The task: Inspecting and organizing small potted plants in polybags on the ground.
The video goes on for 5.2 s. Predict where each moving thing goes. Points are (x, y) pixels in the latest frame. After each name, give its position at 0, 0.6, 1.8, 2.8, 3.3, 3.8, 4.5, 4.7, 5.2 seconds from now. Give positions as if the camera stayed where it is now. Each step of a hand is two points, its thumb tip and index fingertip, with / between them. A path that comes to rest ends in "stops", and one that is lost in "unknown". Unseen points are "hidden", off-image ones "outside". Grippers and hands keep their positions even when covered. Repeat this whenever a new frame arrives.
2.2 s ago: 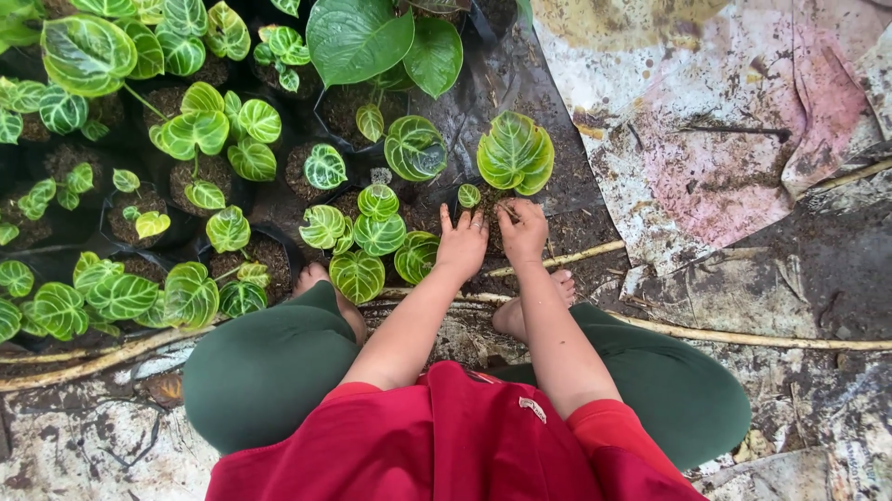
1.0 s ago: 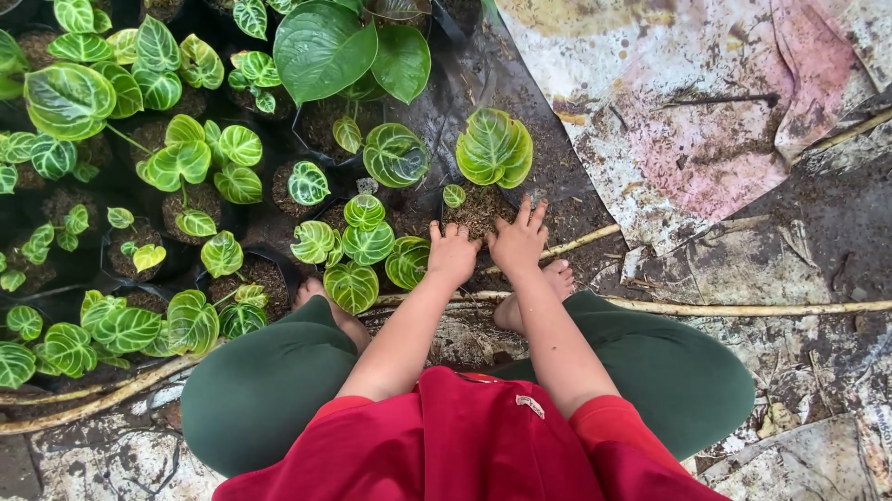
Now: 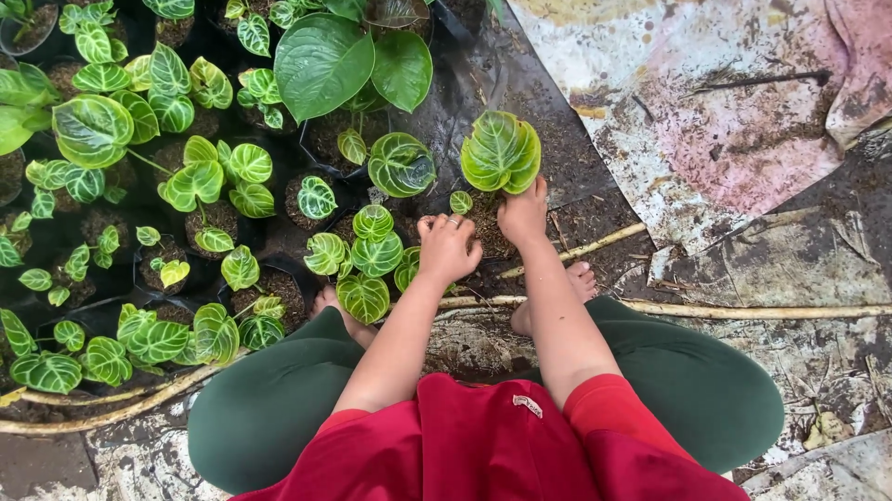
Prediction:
left hand: (478, 244)/(468, 235) (490, 261)/(487, 244) (476, 243)/(489, 231) (506, 265)/(499, 256) (458, 235)/(458, 228) (456, 237)/(456, 213) (453, 232)/(460, 217) (454, 232)/(462, 222) (465, 242)/(468, 234)
right hand: (504, 203)/(503, 192) (496, 209)/(503, 198) (507, 230)/(509, 222) (506, 221)/(507, 208) (510, 198)/(508, 184) (503, 193)/(502, 184) (503, 202)/(503, 197) (504, 209)/(504, 204) (508, 243)/(512, 230)

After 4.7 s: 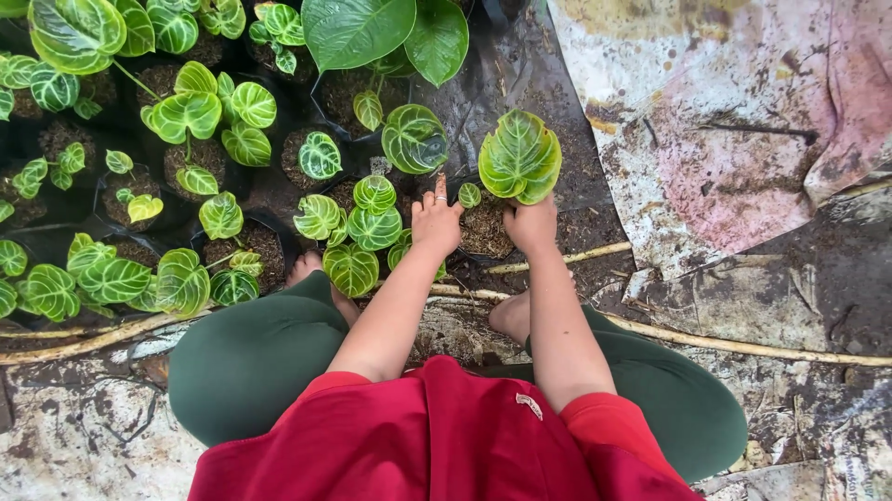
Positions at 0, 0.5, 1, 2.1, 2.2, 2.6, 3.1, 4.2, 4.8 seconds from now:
left hand: (451, 222)/(460, 213) (462, 234)/(466, 227) (473, 248)/(469, 229) (489, 265)/(488, 268) (489, 264)/(488, 268) (483, 256)/(482, 258) (478, 253)/(480, 256) (458, 229)/(455, 230) (457, 224)/(453, 229)
right hand: (505, 208)/(505, 203) (504, 242)/(510, 231) (509, 240)/(517, 221) (513, 236)/(536, 229) (515, 235)/(535, 230) (523, 239)/(546, 225) (485, 249)/(495, 241) (478, 250)/(478, 242) (472, 247)/(466, 236)

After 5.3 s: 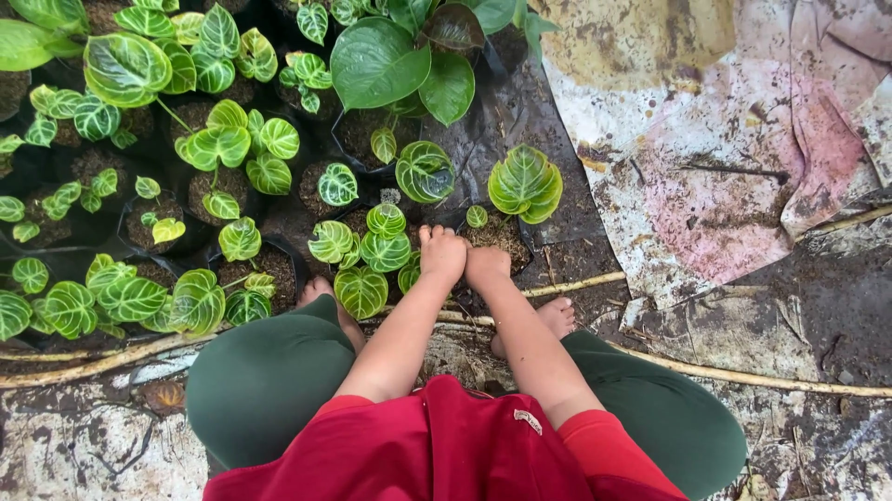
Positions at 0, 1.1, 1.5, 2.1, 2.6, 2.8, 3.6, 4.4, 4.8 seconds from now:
left hand: (459, 243)/(458, 250) (471, 260)/(478, 249) (472, 259)/(478, 249) (472, 260)/(479, 249) (472, 259)/(478, 251) (479, 259)/(484, 255) (476, 268)/(477, 260) (468, 240)/(459, 224) (471, 229)/(461, 222)
right hand: (470, 260)/(470, 259) (533, 239)/(535, 221) (517, 232)/(525, 215) (507, 259)/(512, 251) (492, 264)/(496, 261) (493, 260)/(495, 260) (497, 261)/(501, 256) (516, 248)/(522, 242) (536, 251)/(541, 258)

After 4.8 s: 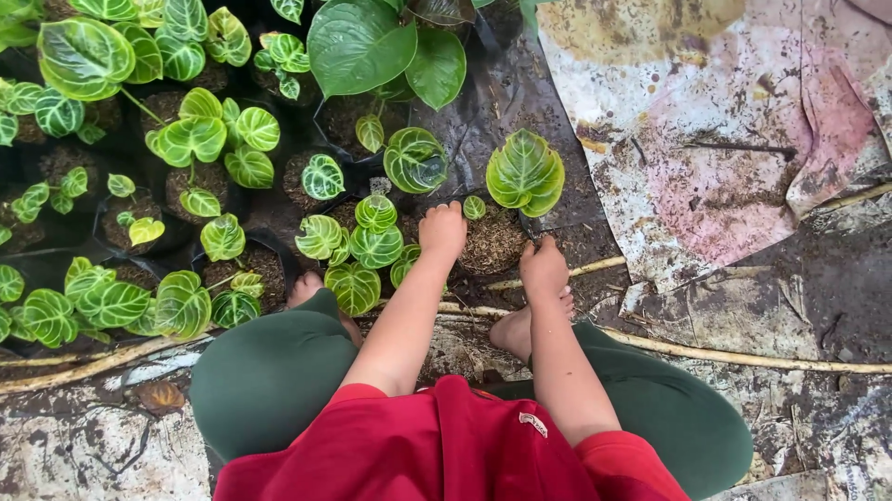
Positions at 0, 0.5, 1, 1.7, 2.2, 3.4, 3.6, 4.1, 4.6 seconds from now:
black polybag plant with one large and one tiny veined leaf: (493, 232) (487, 230) (484, 229) (478, 234) (485, 221) (488, 224) (486, 223) (476, 229) (472, 226)
left hand: (464, 222)/(453, 215) (449, 245)/(445, 248) (443, 236)/(438, 230) (451, 243)/(435, 230) (445, 239)/(440, 243) (444, 244)/(437, 246) (444, 240)/(437, 242) (444, 248)/(437, 250) (436, 247)/(435, 250)
right hand: (531, 245)/(536, 250) (532, 215)/(534, 219) (516, 202)/(518, 197) (502, 224)/(515, 223) (463, 256)/(453, 253) (457, 249)/(460, 249) (466, 260)/(462, 246) (459, 266)/(486, 216) (454, 253)/(485, 206)

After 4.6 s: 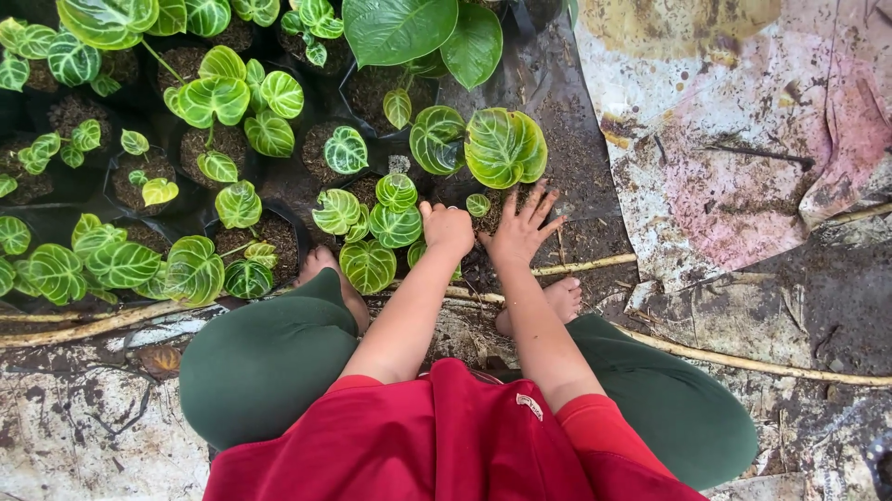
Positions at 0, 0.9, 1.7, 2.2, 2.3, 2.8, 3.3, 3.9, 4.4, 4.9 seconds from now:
left hand: (461, 227)/(458, 230) (482, 233)/(461, 226) (475, 225)/(462, 221) (475, 222)/(465, 215) (476, 221)/(466, 215) (475, 220)/(462, 215) (478, 224)/(462, 216) (475, 231)/(460, 220) (503, 255)/(502, 251) (500, 260)/(499, 261)
right hand: (479, 235)/(515, 190) (499, 237)/(534, 191) (508, 240)/(518, 234) (523, 226)/(530, 218) (531, 224)/(544, 209) (533, 215)/(536, 204) (522, 229)/(526, 226) (514, 237)/(518, 231) (515, 247)/(540, 222) (513, 244)/(541, 214)

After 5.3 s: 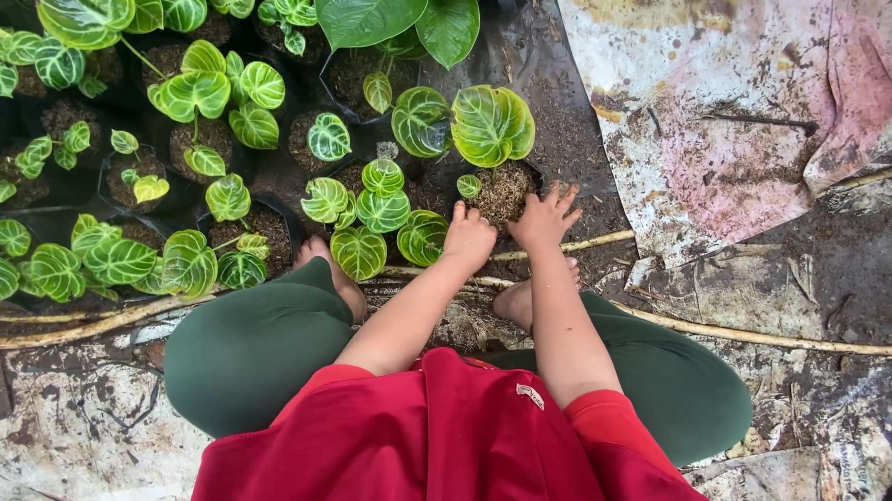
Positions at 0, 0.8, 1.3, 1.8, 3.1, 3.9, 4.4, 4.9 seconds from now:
left hand: (485, 237)/(486, 238) (480, 237)/(482, 242) (472, 231)/(475, 232) (474, 234)/(473, 231) (452, 200)/(444, 199) (457, 197)/(446, 193) (451, 193)/(449, 192) (437, 185)/(435, 183)
right hand: (506, 225)/(529, 201) (521, 207)/(526, 200) (502, 218)/(510, 201) (509, 203)/(517, 194) (472, 225)/(469, 215) (516, 202)/(530, 191) (536, 197)/(538, 203) (526, 178)/(528, 185)

